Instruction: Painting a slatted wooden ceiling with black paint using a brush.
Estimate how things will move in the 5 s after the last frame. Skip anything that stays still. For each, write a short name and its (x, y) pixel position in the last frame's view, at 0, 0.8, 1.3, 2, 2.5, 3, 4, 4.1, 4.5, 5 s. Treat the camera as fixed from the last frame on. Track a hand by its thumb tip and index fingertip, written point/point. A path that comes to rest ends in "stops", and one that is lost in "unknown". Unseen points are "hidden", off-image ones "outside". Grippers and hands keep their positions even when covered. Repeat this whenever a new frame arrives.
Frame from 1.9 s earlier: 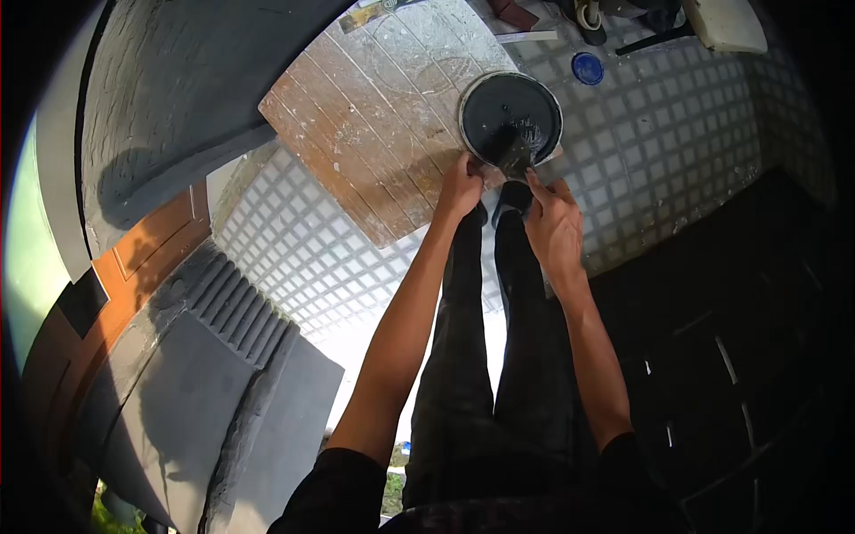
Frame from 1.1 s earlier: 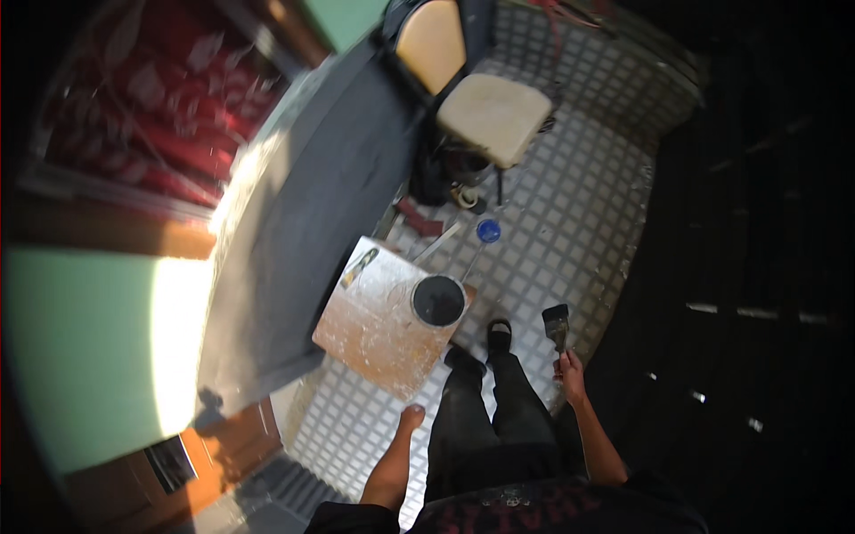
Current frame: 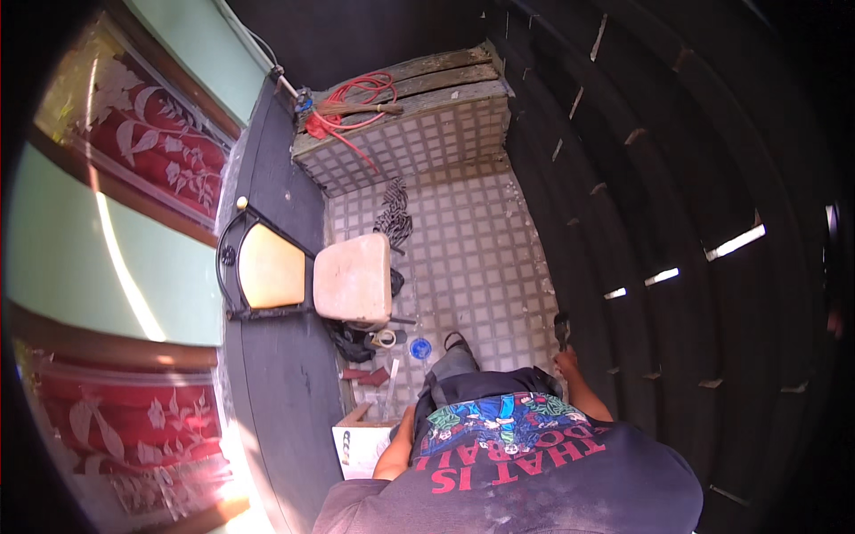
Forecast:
paint brush with red-tipped handle: (562, 334) (544, 224) (548, 127) (565, 118) (561, 116) (557, 108) (528, 85) (536, 96) (540, 106) (519, 79)
left hand: (422, 387)/(421, 389) (396, 270)/(399, 272) (386, 223)/(385, 226) (402, 140)/(404, 143) (425, 120)/(424, 125) (448, 99)/(448, 104) (500, 78)/(514, 69) stops
right hand: (555, 358)/(560, 346) (538, 241)/(544, 234) (537, 132)/(534, 135) (549, 119)/(550, 127) (543, 113)/(546, 119) (542, 105)/(543, 112) (515, 88)/(516, 91) (523, 98)/(523, 102) (526, 102)/(523, 106) (505, 83)/(509, 85)

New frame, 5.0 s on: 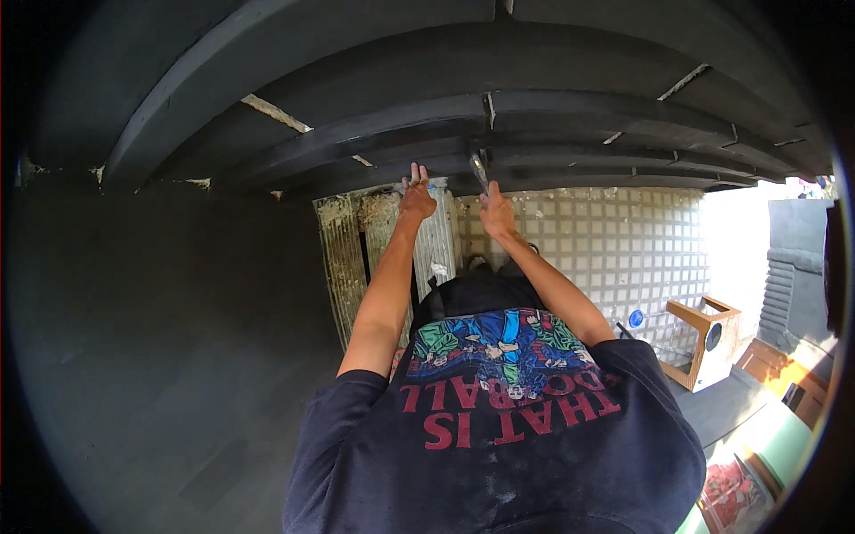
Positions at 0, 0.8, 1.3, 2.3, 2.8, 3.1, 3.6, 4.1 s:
paint brush with red-tipped handle: (480, 171) (540, 149) (457, 165) (619, 151) (472, 163) (533, 155) (533, 158) (479, 163)
right hand: (484, 197)/(492, 192) (525, 171)/(531, 170) (472, 187)/(480, 182) (609, 166)/(614, 167) (486, 185)/(490, 176) (536, 176)/(540, 173) (519, 184)/(524, 185) (485, 184)/(491, 179)

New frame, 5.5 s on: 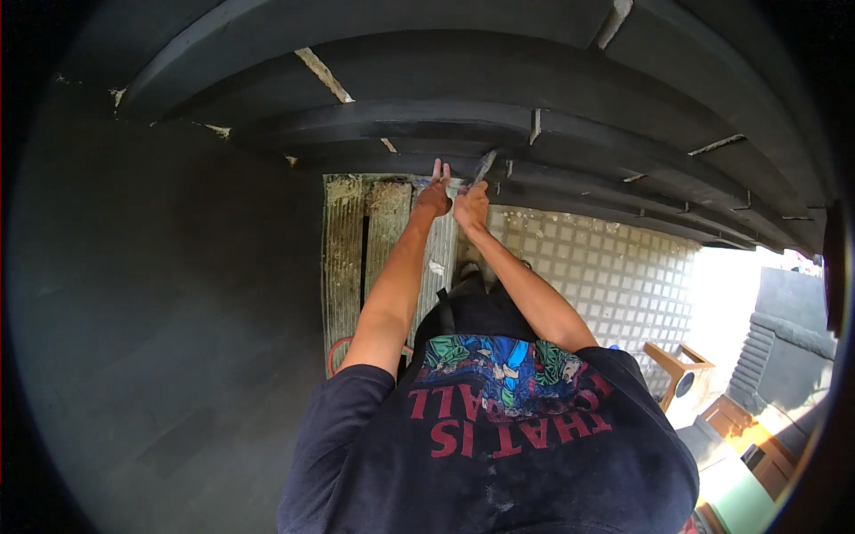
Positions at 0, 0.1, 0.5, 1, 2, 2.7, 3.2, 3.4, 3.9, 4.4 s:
paint brush with red-tipped handle: (484, 168) (473, 166) (503, 166) (536, 174) (469, 165) (554, 178) (505, 162) (461, 160) (536, 165) (635, 206)
left hand: (447, 198)/(445, 165) (451, 194)/(449, 162) (441, 199)/(445, 166) (443, 197)/(446, 164) (432, 192)/(426, 161) (430, 196)/(428, 163) stops
right hand: (465, 187)/(473, 189) (460, 190)/(470, 190) (504, 182)/(513, 189) (534, 189)/(539, 197) (472, 191)/(480, 189) (552, 197)/(551, 204) (494, 178)/(490, 186) (466, 178)/(468, 186) (545, 181)/(545, 190) (622, 211)/(608, 218)

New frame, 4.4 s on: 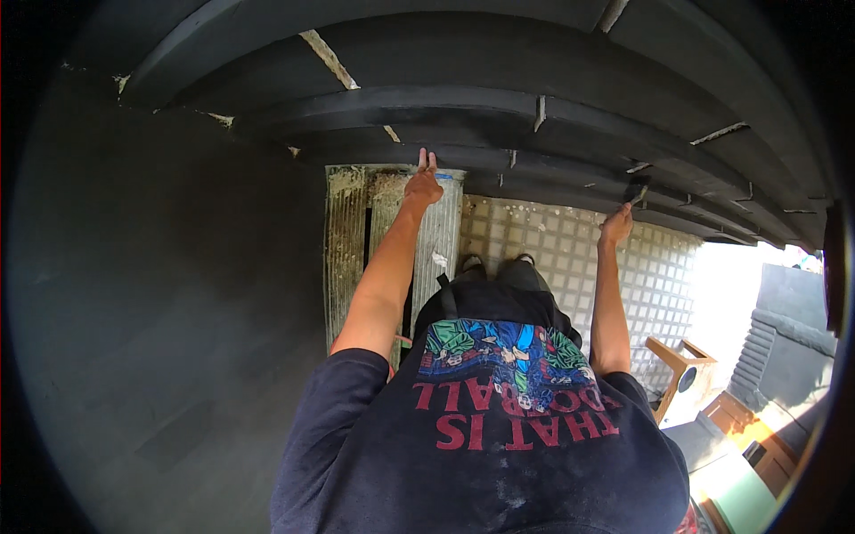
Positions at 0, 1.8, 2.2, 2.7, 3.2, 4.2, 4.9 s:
paint brush with red-tipped handle: (637, 196) (495, 164) (552, 168) (627, 184) (503, 164) (540, 171) (595, 172)
right hand: (625, 202)/(611, 208) (501, 166)/(493, 177) (558, 170)/(549, 178) (614, 191)/(603, 195) (512, 183)/(518, 189) (542, 180)/(532, 191) (594, 192)/(587, 199)

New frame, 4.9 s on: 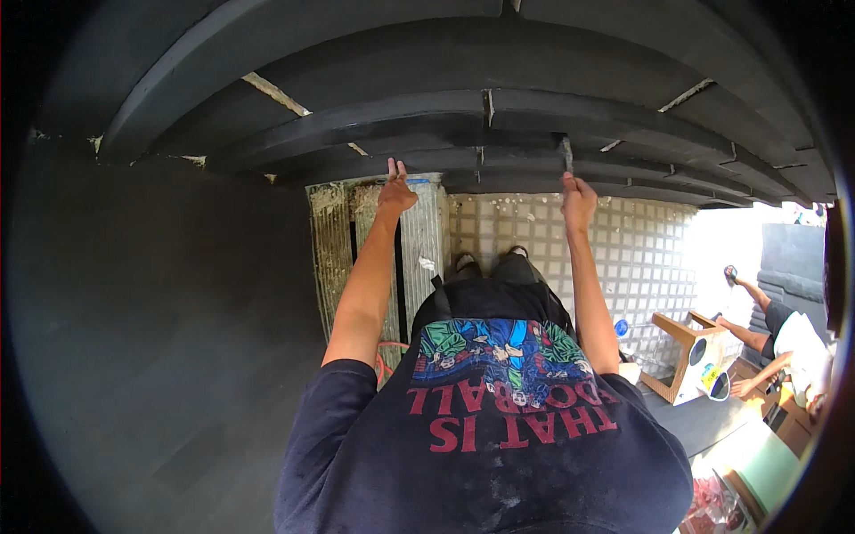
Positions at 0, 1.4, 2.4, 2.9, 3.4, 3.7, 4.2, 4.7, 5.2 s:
paint brush with red-tipped handle: (566, 156) (606, 162) (599, 172) (493, 156) (581, 270) (585, 356) (604, 361) (602, 362) (618, 354)
left hand: (409, 196)/(399, 164) (409, 196)/(401, 164) (408, 195)/(399, 162) (409, 193)/(397, 162) (440, 259)/(423, 238) (457, 284)/(446, 280) (550, 230)/(545, 218) (585, 216)/(580, 210) (679, 231)/(674, 227)
right hand: (567, 177)/(563, 185) (587, 175)/(580, 179) (588, 183)/(591, 190) (490, 176)/(498, 182) (575, 280)/(576, 288) (581, 358)/(573, 361) (595, 365)/(585, 366) (599, 363)/(591, 361) (616, 351)/(606, 352)

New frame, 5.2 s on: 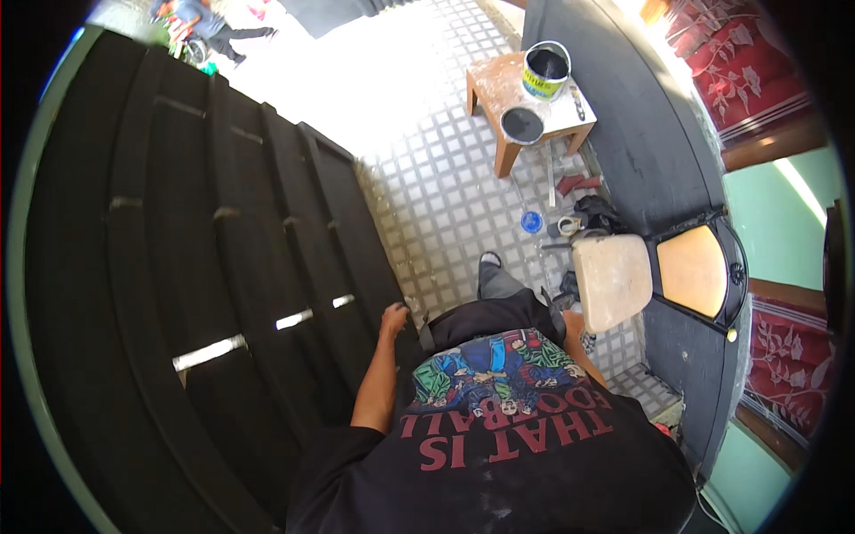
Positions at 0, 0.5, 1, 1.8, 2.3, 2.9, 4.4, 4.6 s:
paint brush with red-tipped handle: (568, 299) (578, 189) (572, 115) (552, 70) (551, 72) (552, 69) (556, 79) (556, 79)
left hand: (407, 309)/(405, 304) (397, 261)/(396, 261) (381, 145)/(381, 147) (434, 100)/(436, 101) (429, 99)/(431, 101) (468, 119)/(472, 121) (501, 122)/(503, 128) (504, 120)/(506, 128)
right hand: (566, 312)/(568, 318) (574, 192)/(577, 193) (570, 116)/(565, 122) (557, 71)/(561, 75) (554, 73)/(556, 77) (555, 71)/(558, 74) (553, 85)/(557, 92) (550, 89)/(556, 91)

